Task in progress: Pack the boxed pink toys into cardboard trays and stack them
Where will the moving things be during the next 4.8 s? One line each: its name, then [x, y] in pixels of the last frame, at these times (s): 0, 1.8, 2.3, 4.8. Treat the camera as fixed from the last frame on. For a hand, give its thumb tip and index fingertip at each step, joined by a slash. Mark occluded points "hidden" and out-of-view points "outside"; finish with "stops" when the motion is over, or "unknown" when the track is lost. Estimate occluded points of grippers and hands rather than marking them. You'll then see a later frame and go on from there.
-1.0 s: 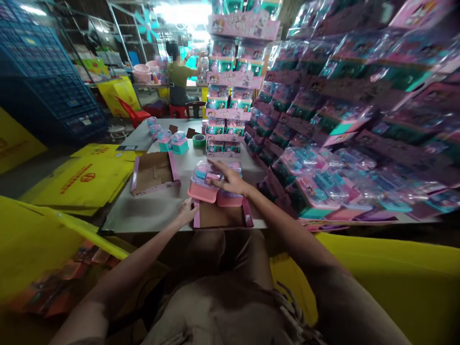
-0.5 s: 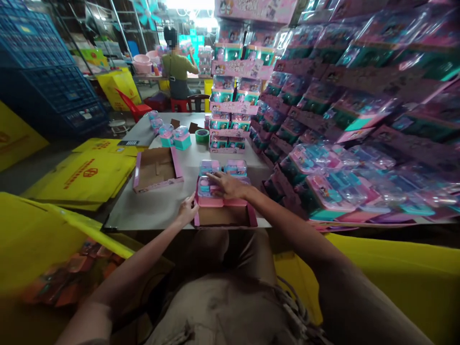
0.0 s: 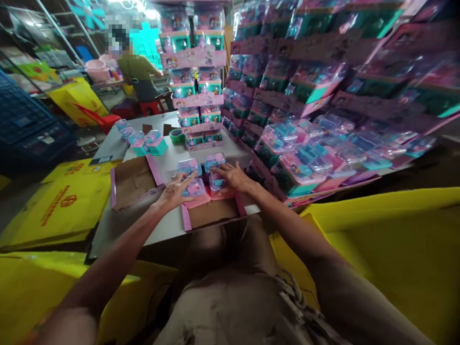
teal toy box with clear lid: [139, 144] [149, 131] [183, 196] hidden
teal toy box with clear lid: [155, 143] [165, 137] [198, 204] hidden
left hand: [197, 193]/[199, 175] [151, 134]/[145, 128] [176, 206]/[192, 194] unknown

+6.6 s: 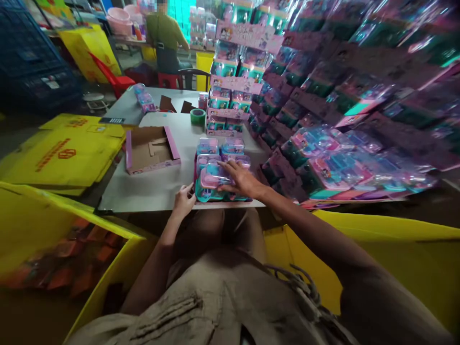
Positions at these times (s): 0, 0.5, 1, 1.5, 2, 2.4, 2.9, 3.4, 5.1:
pink cardboard display tray: [222, 182] [222, 184] [234, 176] [234, 176] [234, 176] [226, 178] [222, 178] [220, 178] [216, 174]
pink toy box with clear lid: [207, 164] [207, 164] [207, 164] [207, 164] [207, 164] [209, 165] [208, 165] [208, 166] [212, 172]
pink toy box with clear lid: [236, 162] [236, 162] [236, 162] [236, 162] [236, 162] [237, 164] [235, 166] [235, 167] [224, 152]
teal toy box with clear lid: [210, 182] [210, 183] [214, 184] [215, 183] [213, 187] [209, 186] [208, 185] [205, 186] [231, 181]
teal toy box with clear lid: [236, 184] [238, 183] [244, 182] [244, 183] [242, 185] [238, 186] [237, 185] [235, 188] [241, 160]
left hand: [195, 194]/[198, 186] [193, 193]/[196, 186] [216, 184]/[217, 167] [217, 186]/[217, 170] [205, 165]/[197, 150] [203, 142]/[197, 138] [211, 140]/[207, 135] [194, 137]/[196, 140] [171, 159]/[178, 160]
right hand: [217, 189]/[215, 162] [215, 186]/[210, 164] [229, 178]/[229, 166] [235, 177]/[232, 167] [255, 157]/[250, 147] [247, 142]/[247, 137] [229, 139]/[228, 135] [260, 140]/[250, 139] [254, 159]/[245, 161]

